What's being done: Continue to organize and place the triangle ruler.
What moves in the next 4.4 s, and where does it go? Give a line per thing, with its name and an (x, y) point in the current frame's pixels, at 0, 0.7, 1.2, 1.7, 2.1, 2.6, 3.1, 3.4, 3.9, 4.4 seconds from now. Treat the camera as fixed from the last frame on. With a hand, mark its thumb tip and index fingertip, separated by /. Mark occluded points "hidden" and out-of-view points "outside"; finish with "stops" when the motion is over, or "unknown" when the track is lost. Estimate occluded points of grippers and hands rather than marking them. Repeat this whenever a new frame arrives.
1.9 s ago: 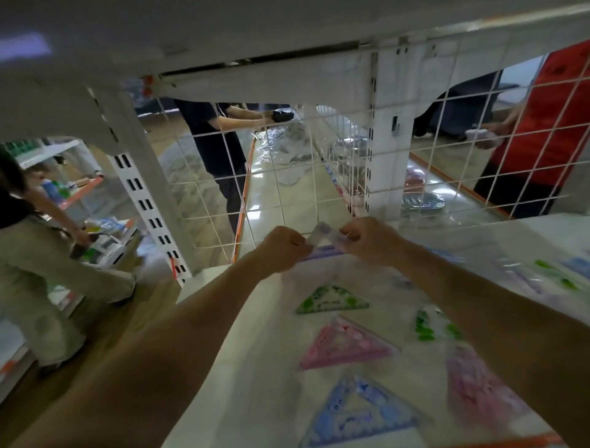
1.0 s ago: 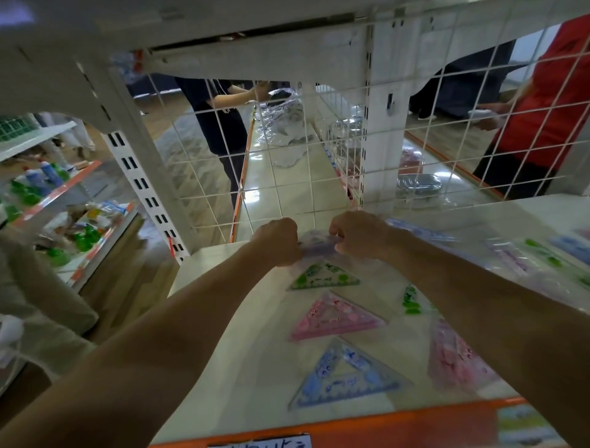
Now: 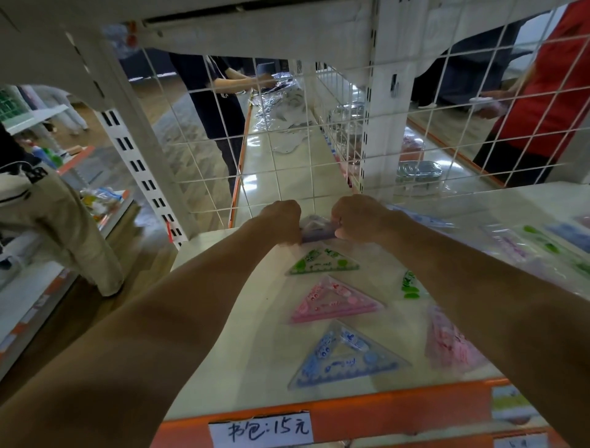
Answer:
small purple triangle ruler stack: (316, 229) (361, 214) stops
long blue triangle ruler stack: (422, 219) (422, 219) (435, 206) (433, 204) (428, 205) (417, 204) (422, 202) (423, 199) (422, 201) (426, 203)
left hand: (300, 238)/(294, 222) (369, 206)/(359, 204) (388, 209)/(385, 197) (389, 199)/(387, 195) (384, 206)/(382, 203) (386, 199)/(384, 202) (394, 197)/(398, 198) (392, 193)/(396, 186) (385, 197)/(383, 201) (392, 189)/(391, 202)
right hand: (335, 228)/(335, 218) (421, 208)/(418, 199) (428, 216)/(429, 209) (426, 212)/(423, 208) (420, 216)/(421, 210) (420, 212)/(422, 206) (417, 212)/(411, 201) (428, 206)/(419, 203) (421, 209)/(433, 215) (434, 201)/(435, 215)

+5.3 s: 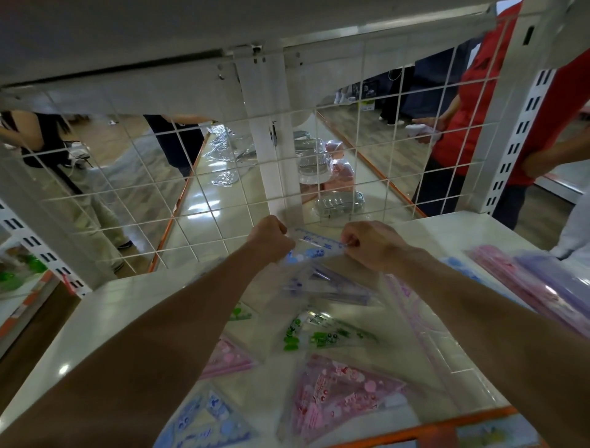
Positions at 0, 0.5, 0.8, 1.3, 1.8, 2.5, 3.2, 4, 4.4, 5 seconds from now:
long purple triangle ruler stack: (325, 286) (325, 286) (325, 286) (325, 286) (316, 282) (311, 281) (311, 280) (309, 280) (318, 272) (319, 270)
left hand: (291, 243)/(288, 234) (290, 248)/(287, 246) (295, 254)/(292, 248) (292, 252)/(291, 244) (305, 276)/(298, 272) (299, 275)/(301, 274) (294, 275)/(298, 267) (304, 280)/(310, 278) (305, 277)/(313, 260) (305, 269)/(303, 258)
right hand: (346, 245)/(342, 243) (342, 237)/(337, 233) (341, 237)/(334, 236) (341, 240)/(336, 232) (323, 291)/(344, 280) (320, 293)/(335, 280) (318, 294)/(328, 276) (320, 295)/(317, 268) (330, 274)/(323, 272) (335, 272)/(333, 274)

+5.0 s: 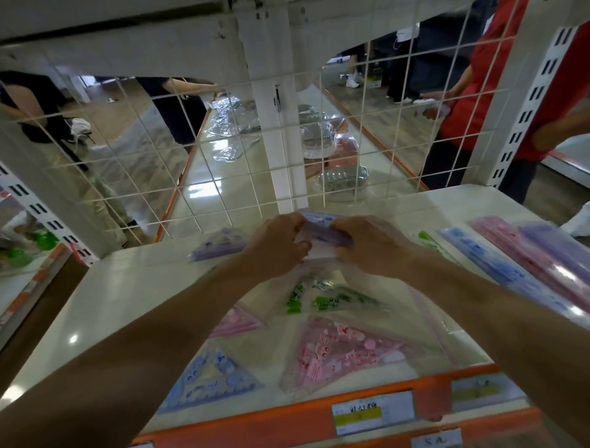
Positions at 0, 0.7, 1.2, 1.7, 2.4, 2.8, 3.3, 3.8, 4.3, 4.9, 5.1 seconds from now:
long purple triangle ruler stack: (322, 239) (337, 237) (340, 249) (329, 242) (328, 249) (341, 254) (342, 254) (328, 247) stops
left hand: (308, 238)/(306, 228) (295, 239)/(293, 241) (294, 239)/(300, 238) (320, 259)/(309, 229) (320, 263)/(305, 237) (322, 263)/(307, 252) (322, 273)/(306, 254) (318, 261)/(308, 239) (323, 261)/(314, 235) (323, 261)/(313, 241) (321, 254)/(326, 237)
right hand: (338, 241)/(336, 242) (345, 215)/(350, 223) (350, 242)/(354, 250) (332, 226)/(344, 236) (325, 241)/(333, 245) (317, 260)/(325, 244) (314, 260)/(327, 238) (330, 261)/(345, 250) (353, 263)/(356, 253) (352, 268)/(357, 254) (352, 263)/(344, 247)

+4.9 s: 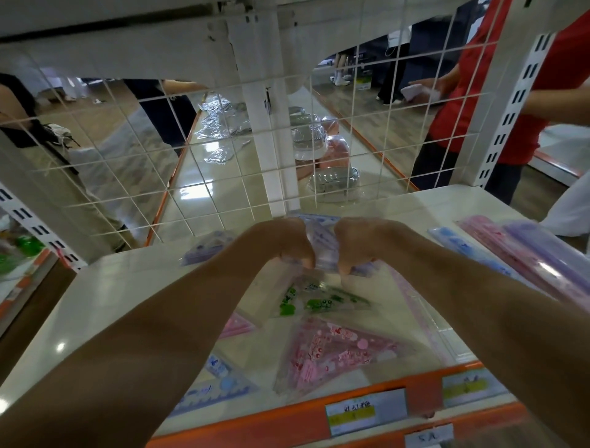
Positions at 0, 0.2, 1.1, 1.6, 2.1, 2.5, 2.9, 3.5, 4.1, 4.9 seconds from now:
long purple triangle ruler stack: (324, 249) (322, 249) (319, 253) (316, 252) (316, 251) (316, 241) (316, 239) (317, 250) (310, 255) (305, 254)
left hand: (315, 262)/(305, 242) (314, 255)/(318, 238) (308, 261)/(299, 249) (315, 251)/(309, 235) (312, 253)/(308, 240) (314, 239)/(318, 228) (304, 242)/(316, 234) (305, 242)/(303, 242) (296, 266)/(281, 252) (295, 268)/(281, 248)
right hand: (344, 269)/(348, 255) (344, 263)/(336, 248) (344, 263)/(339, 240) (344, 262)/(340, 248) (342, 263)/(338, 243) (337, 261)/(340, 245) (332, 244)/(327, 241) (332, 251)/(335, 248) (331, 259)/(335, 259) (326, 266)/(334, 260)

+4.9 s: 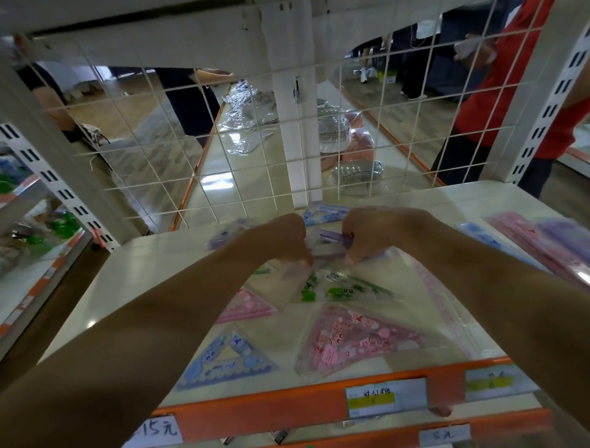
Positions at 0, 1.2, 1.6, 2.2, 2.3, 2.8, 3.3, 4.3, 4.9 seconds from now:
long green triangle ruler stack: (339, 286) (339, 286) (339, 286) (328, 286) (331, 278) (340, 271) (342, 271) (345, 281) (336, 289)
left hand: (316, 257)/(303, 237) (317, 246)/(309, 232) (310, 261)/(305, 257) (316, 268)/(316, 273) (319, 260)/(331, 258) (328, 261)/(326, 270) (325, 263)/(328, 262) (319, 287)/(308, 279) (322, 287)/(306, 284)
right hand: (348, 256)/(356, 251) (357, 242)/(365, 239) (351, 278)/(363, 267) (347, 286)/(365, 282) (345, 280)/(354, 275) (348, 257)/(348, 268) (352, 260)/(354, 273) (367, 281)/(362, 282) (368, 287)/(368, 283)

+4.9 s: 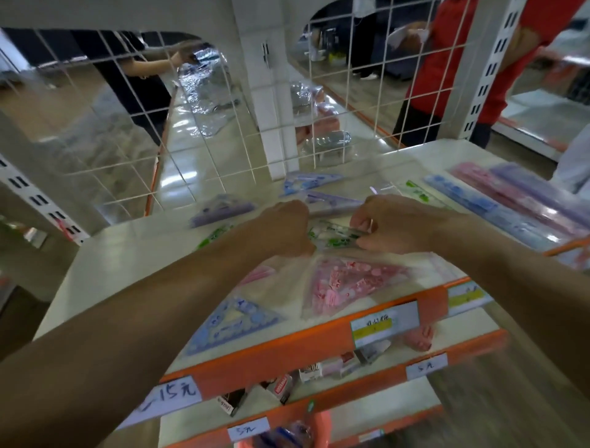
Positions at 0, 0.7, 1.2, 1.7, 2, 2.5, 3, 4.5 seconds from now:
long green triangle ruler stack: (332, 236) (374, 243) stops
long pink triangle ruler stack: (349, 282) (340, 285) (351, 295) (347, 292) (347, 285) (352, 270) (353, 261) (351, 276)
left hand: (312, 246)/(298, 243) (347, 273)/(311, 250) (362, 276)/(356, 289) (357, 274)/(344, 272) (349, 279)/(332, 249) (352, 260)/(341, 264) (345, 264)/(350, 238) (340, 261)/(351, 255)
right hand: (356, 238)/(355, 235) (348, 270)/(358, 260) (350, 282)/(375, 280) (350, 287)/(376, 282) (352, 285)/(371, 270) (360, 261)/(363, 262) (366, 264)/(340, 242) (364, 259)/(354, 254)

